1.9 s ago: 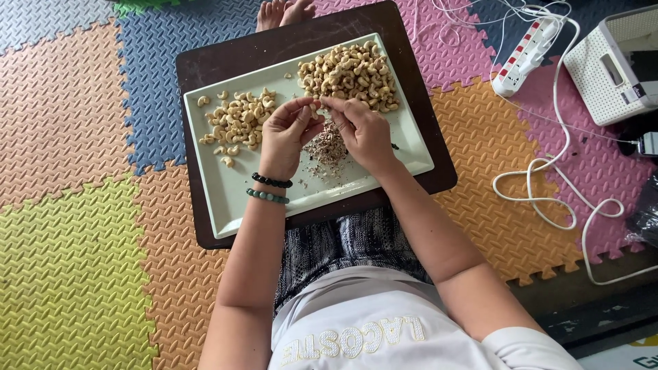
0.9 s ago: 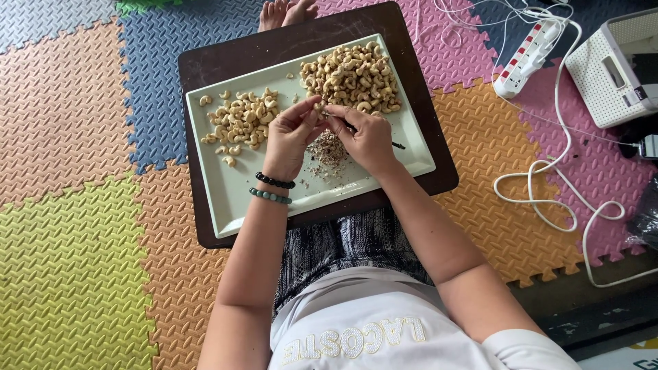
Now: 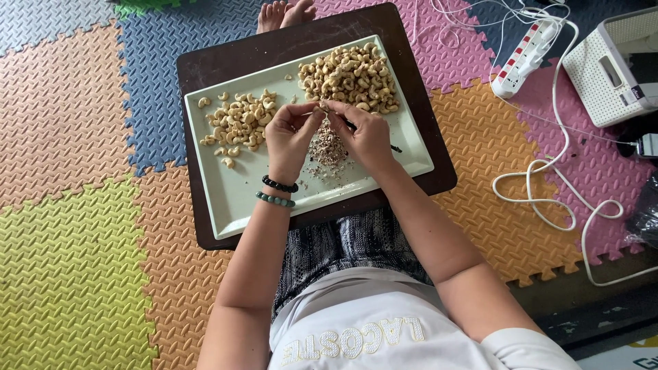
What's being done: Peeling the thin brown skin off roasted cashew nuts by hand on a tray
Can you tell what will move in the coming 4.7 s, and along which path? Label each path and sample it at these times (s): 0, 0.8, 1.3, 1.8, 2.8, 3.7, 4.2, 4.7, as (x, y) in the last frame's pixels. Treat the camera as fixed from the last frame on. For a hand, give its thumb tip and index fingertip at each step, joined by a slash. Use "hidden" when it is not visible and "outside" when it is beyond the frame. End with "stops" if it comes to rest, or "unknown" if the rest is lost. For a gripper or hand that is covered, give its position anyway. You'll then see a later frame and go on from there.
small black peeling knife: (354, 127) (353, 128) (362, 125) (357, 131) (363, 134) (372, 126) (360, 121) (390, 129)
left hand: (321, 112)/(314, 106) (316, 113)/(312, 108) (316, 110)/(312, 108) (318, 116)/(317, 108) (319, 115)/(325, 110) (313, 115)/(317, 105) (321, 116)/(322, 112) (280, 106)/(275, 94)
right hand: (326, 116)/(324, 104) (327, 118)/(324, 108) (334, 113)/(330, 101) (330, 120)/(326, 105) (337, 120)/(331, 111) (343, 108)/(344, 78) (336, 109)/(343, 76) (371, 114)/(367, 77)

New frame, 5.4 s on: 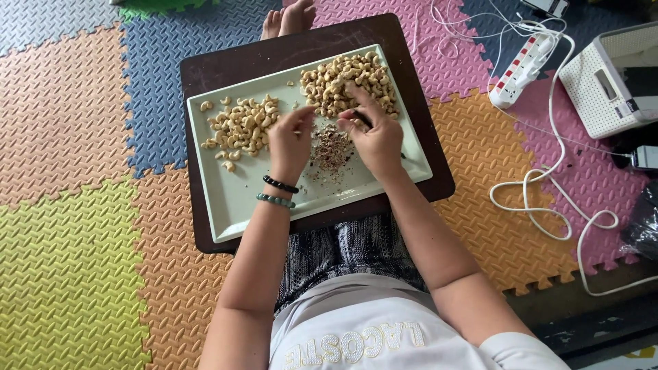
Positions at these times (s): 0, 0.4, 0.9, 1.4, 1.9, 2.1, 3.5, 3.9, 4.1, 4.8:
small black peeling knife: (366, 122) (363, 129) (354, 136) (354, 135) (354, 135) (355, 135) (354, 134) (361, 134) (364, 134) (355, 134)
left hand: (308, 116)/(313, 106) (313, 119)/(316, 103) (317, 119)/(318, 102) (317, 119)/(316, 106) (320, 122)/(318, 108) (321, 125)/(318, 110) stops
right hand: (335, 120)/(349, 85) (343, 114)/(338, 98) (329, 125)/(324, 119) (335, 119)/(327, 116) (331, 123)/(324, 111) (330, 125)/(325, 114) (331, 123)/(326, 115) (333, 125)/(325, 115) (336, 126)/(323, 112) (330, 123)/(325, 118)

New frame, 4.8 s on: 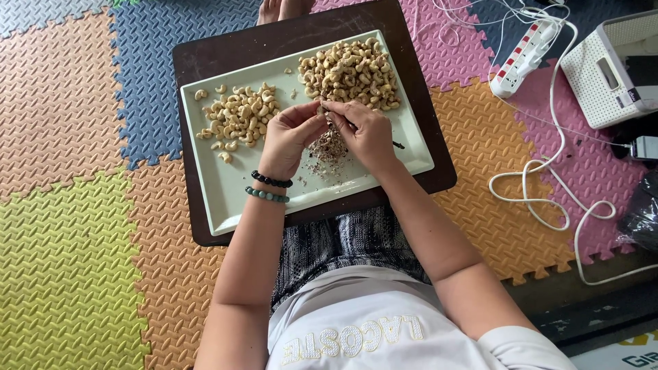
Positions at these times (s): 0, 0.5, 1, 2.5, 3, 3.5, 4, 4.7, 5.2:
left hand: (323, 117)/(318, 103) (325, 117)/(317, 103) (327, 122)/(319, 105) (307, 105)/(315, 101) (312, 108)/(317, 106) (309, 102)/(315, 98) (320, 111)/(319, 98) (321, 113)/(320, 101) (327, 117)/(323, 98)

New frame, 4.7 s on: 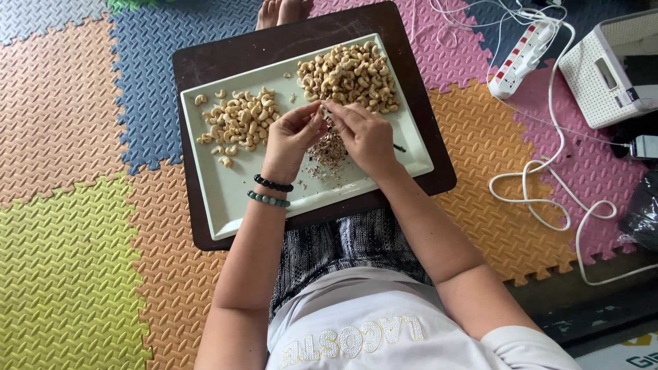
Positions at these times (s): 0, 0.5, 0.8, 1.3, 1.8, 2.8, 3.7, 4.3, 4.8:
small black peeling knife: (360, 129) (358, 130) (360, 134) (356, 135) (358, 135) (375, 127) (389, 134) (360, 132) (354, 133)
left hand: (319, 117)/(318, 106) (325, 122)/(321, 103) (323, 120)/(319, 102) (323, 121)/(318, 106) (325, 122)/(321, 108) (298, 111)/(300, 100) (323, 122)/(325, 112) (312, 115)/(315, 104) (313, 114)/(315, 107)
right hand: (336, 116)/(328, 106) (333, 122)/(331, 104) (330, 121)/(328, 108) (327, 123)/(324, 114) (332, 124)/(328, 108) (355, 104)/(350, 90) (353, 118)/(353, 86) (337, 119)/(329, 106) (326, 127)/(322, 112)

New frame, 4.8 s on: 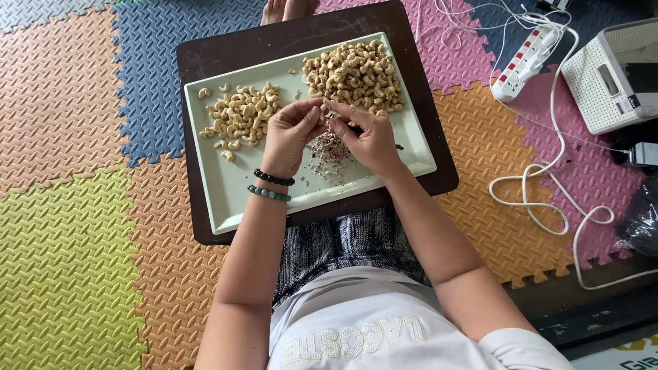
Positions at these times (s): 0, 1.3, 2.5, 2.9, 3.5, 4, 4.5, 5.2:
small black peeling knife: (357, 128) (355, 126) (359, 127) (389, 105) (381, 124) (388, 117) (394, 132) (361, 126)
left hand: (315, 108)/(317, 101) (315, 109)/(316, 101) (312, 114)/(318, 101) (264, 95)/(257, 79) (325, 118)/(331, 99) (320, 110)/(320, 95) (311, 104)/(313, 91) (315, 105)/(319, 91)
right hand: (329, 122)/(325, 106) (329, 120)/(324, 106) (332, 117)/(328, 105) (375, 94)/(386, 66) (355, 111)/(362, 71) (367, 92)/(375, 65) (369, 125)/(357, 93) (335, 113)/(333, 96)

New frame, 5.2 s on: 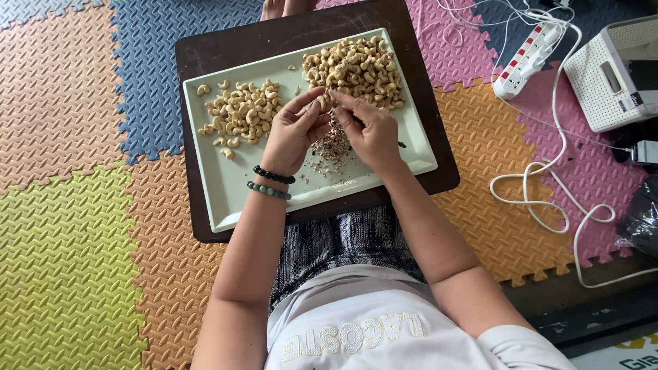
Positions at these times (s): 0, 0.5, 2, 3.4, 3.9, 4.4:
right hand: (335, 111)/(333, 94) (332, 114)/(326, 106) stops

